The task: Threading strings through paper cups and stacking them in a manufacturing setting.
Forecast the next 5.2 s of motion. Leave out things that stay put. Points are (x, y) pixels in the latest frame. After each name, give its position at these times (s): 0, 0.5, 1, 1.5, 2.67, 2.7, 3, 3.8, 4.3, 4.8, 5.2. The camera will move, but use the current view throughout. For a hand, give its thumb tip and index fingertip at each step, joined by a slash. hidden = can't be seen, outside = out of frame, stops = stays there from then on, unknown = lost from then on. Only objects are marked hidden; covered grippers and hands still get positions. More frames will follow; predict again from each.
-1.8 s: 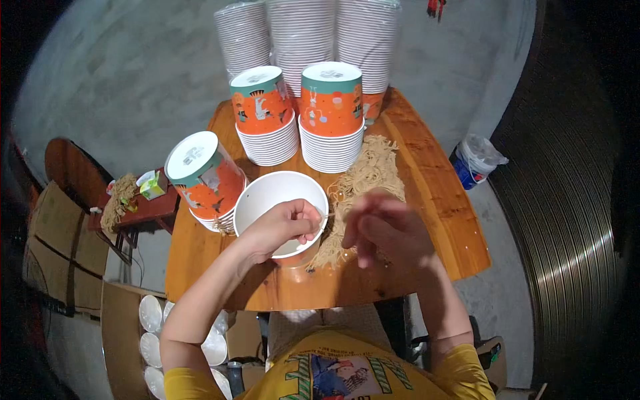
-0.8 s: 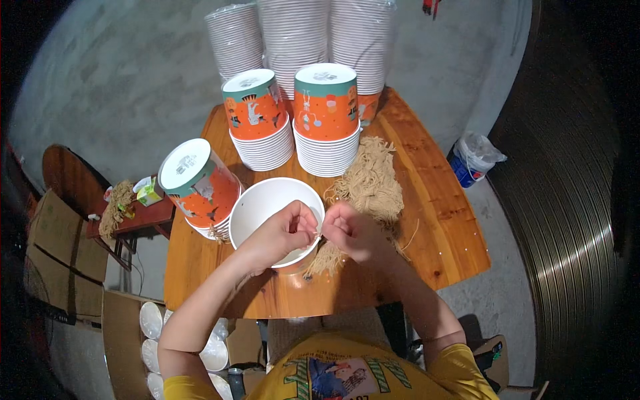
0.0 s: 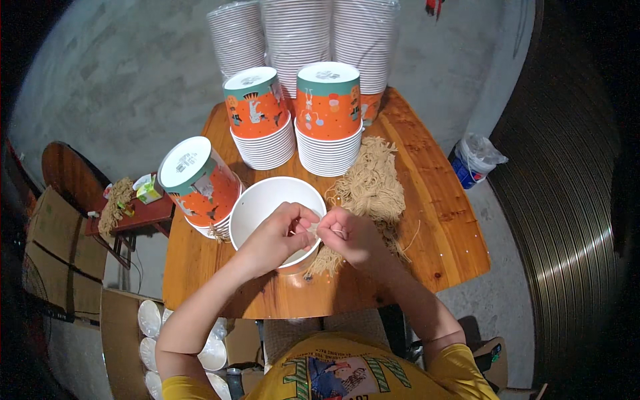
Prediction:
orange and teal paper cup: (277, 222) (278, 219) (278, 219) (278, 219) (278, 219) (278, 219) (278, 219) (278, 217) (277, 215) (276, 214) (274, 207)
piece of tan twine: (315, 229) (318, 235) (317, 238) (320, 233) (320, 238) (320, 238) (319, 243) (318, 256) (309, 265) (306, 270) (298, 269)
left hand: (313, 237)/(311, 224) (312, 237)/(306, 231) (311, 238)/(307, 234) (315, 236)/(310, 220) (312, 233)/(312, 230) (312, 233)/(311, 229) (314, 235)/(311, 233) (282, 239)/(282, 230) (306, 260)/(322, 257) (304, 249)/(322, 246) (293, 245)/(309, 240)
right hand: (322, 233)/(325, 232) (323, 238)/(326, 234) (322, 242)/(327, 238) (325, 232)/(329, 229) (330, 240)/(334, 239) (329, 241)/(334, 240) (325, 250)/(327, 247) (316, 274)/(313, 270) (318, 294)/(308, 292) (314, 297)/(305, 296) (311, 300)/(299, 295)

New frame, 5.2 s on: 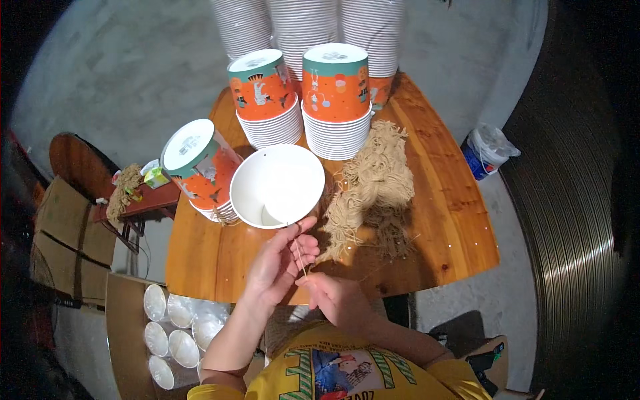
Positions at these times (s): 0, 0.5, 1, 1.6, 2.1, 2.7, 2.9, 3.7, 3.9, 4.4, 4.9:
orange and teal paper cup: (277, 190) (276, 191) (279, 187) (281, 182) (262, 220) stops
piece of tan twine: (300, 254) (296, 254) (290, 256) (286, 252) (294, 190) (313, 194) (317, 212) (316, 221) (318, 221) (320, 223) (307, 190)
left hand: (295, 229)/(313, 225) (288, 231)/(304, 231) (281, 234)/(296, 228) (302, 221)/(295, 209) (228, 212)/(225, 216) (317, 289)/(307, 278) (299, 291)/(297, 282) (270, 274)/(267, 260) (274, 273)/(274, 260) (279, 273)/(279, 259) (286, 252)/(290, 246)
right hand: (312, 287)/(301, 281) (307, 289)/(298, 286) (302, 298)/(295, 291) (332, 357)/(306, 341) (359, 172)/(355, 185) (345, 213)/(336, 228) (337, 246)/(334, 243) (311, 271)/(318, 271) (311, 266)/(316, 267) (309, 262)/(314, 265) (303, 259)/(310, 260)

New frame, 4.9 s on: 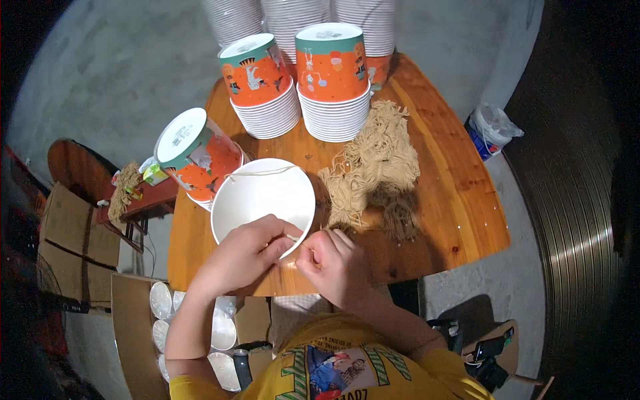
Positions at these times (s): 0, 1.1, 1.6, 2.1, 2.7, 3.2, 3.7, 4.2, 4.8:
orange and teal paper cup: (263, 210) (265, 210) (270, 208) (269, 208) (274, 209) (275, 206) stops
piece of tan twine: (306, 174) (277, 193) (291, 189) (281, 193) (281, 192) (291, 186) (319, 220) (316, 218) (316, 223)
left hand: (287, 241)/(291, 234) (304, 223)/(308, 224) (316, 224)/(318, 226) (314, 221)/(315, 220) (322, 219)/(324, 213) (317, 229)/(316, 212) (308, 220)/(309, 207) (308, 223)/(305, 213) (308, 227)/(304, 220)
right hand: (306, 247)/(313, 248) (315, 215)/(309, 213) (328, 208)/(327, 198) (330, 224)/(333, 225) (322, 235)/(321, 232) (329, 233)/(324, 227) (322, 227)/(325, 215) (318, 223)/(325, 219) (319, 231)/(325, 225)

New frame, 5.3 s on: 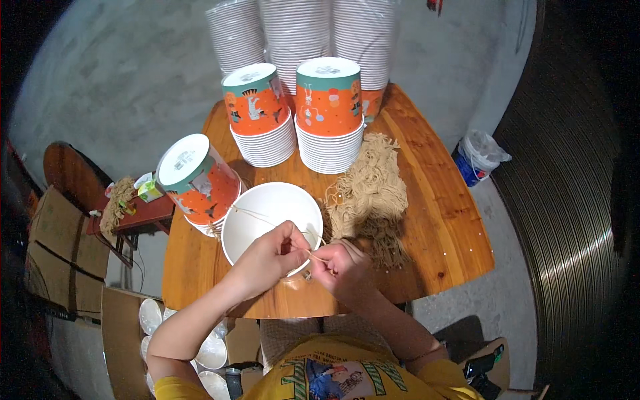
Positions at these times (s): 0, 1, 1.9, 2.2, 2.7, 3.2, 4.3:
orange and teal paper cup: (272, 230) (272, 230) (272, 230) (272, 230) (272, 230) (269, 228) (277, 215)
piece of tan twine: (310, 250) (314, 245) (312, 236) (316, 241) (315, 250) (308, 251) (295, 240)
left hand: (307, 255)/(302, 252) (309, 252)/(305, 245) (312, 245)/(311, 227) (318, 251)/(319, 231) (307, 253)/(308, 245) (299, 248)/(303, 240) (290, 268)/(301, 262)
right hand: (315, 258)/(322, 255) (317, 253)/(321, 253) (328, 252)/(323, 245) (324, 248)/(327, 241) (323, 260)/(325, 259) (310, 275)/(314, 270) (311, 288)/(309, 285)

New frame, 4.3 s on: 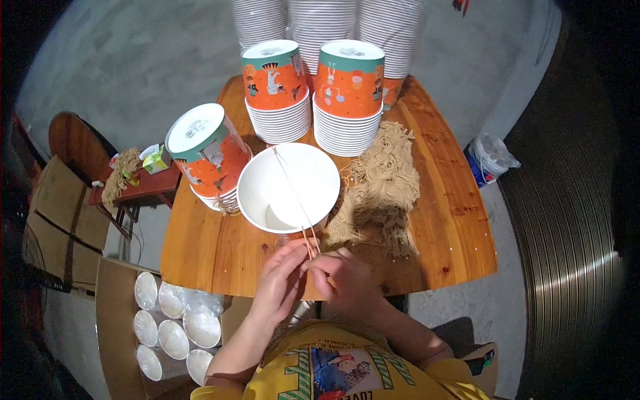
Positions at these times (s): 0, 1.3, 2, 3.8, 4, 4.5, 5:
orange and teal paper cup: (289, 192) (294, 186) (291, 188) (233, 154) (195, 126) (199, 141) (206, 146)
piece of tan twine: (305, 219) (299, 213) (301, 214) hidden hidden (231, 197) (231, 197)
left hand: (298, 248)/(309, 243) (291, 232)/(299, 230) (297, 234)/(306, 235) (207, 273)/(169, 147) (179, 184)/(144, 97) (175, 150)/(168, 119) (183, 159)/(176, 130)
right hand: (317, 270)/(315, 267) (309, 286)/(306, 276) (312, 283)/(307, 271) (311, 110)/(312, 123) (248, 86)/(241, 91) (236, 118)/(237, 114) (243, 142)/(246, 136)

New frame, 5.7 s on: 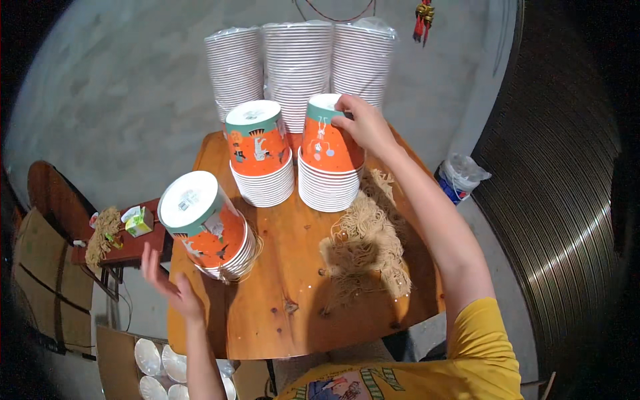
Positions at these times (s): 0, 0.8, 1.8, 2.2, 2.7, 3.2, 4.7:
orange and teal paper cup: (331, 134) (375, 139) (295, 253) (296, 257) (296, 257) (296, 257) (291, 258)
piece of tan twine: hidden hidden (361, 247) (338, 324) (324, 325) (306, 321) (315, 286)
left hand: (178, 269)/(154, 249) (352, 222)/(356, 188) (294, 303)/(298, 271) (339, 333)/(342, 314) (311, 335)/(305, 339) (286, 320)/(277, 316) (302, 296)/(311, 277)
right hand: (335, 120)/(342, 111) (446, 131)/(442, 131) (368, 249)/(372, 247) (353, 319)/(352, 318) (361, 301)/(358, 292) (318, 330)/(321, 326) (320, 292)/(326, 294)

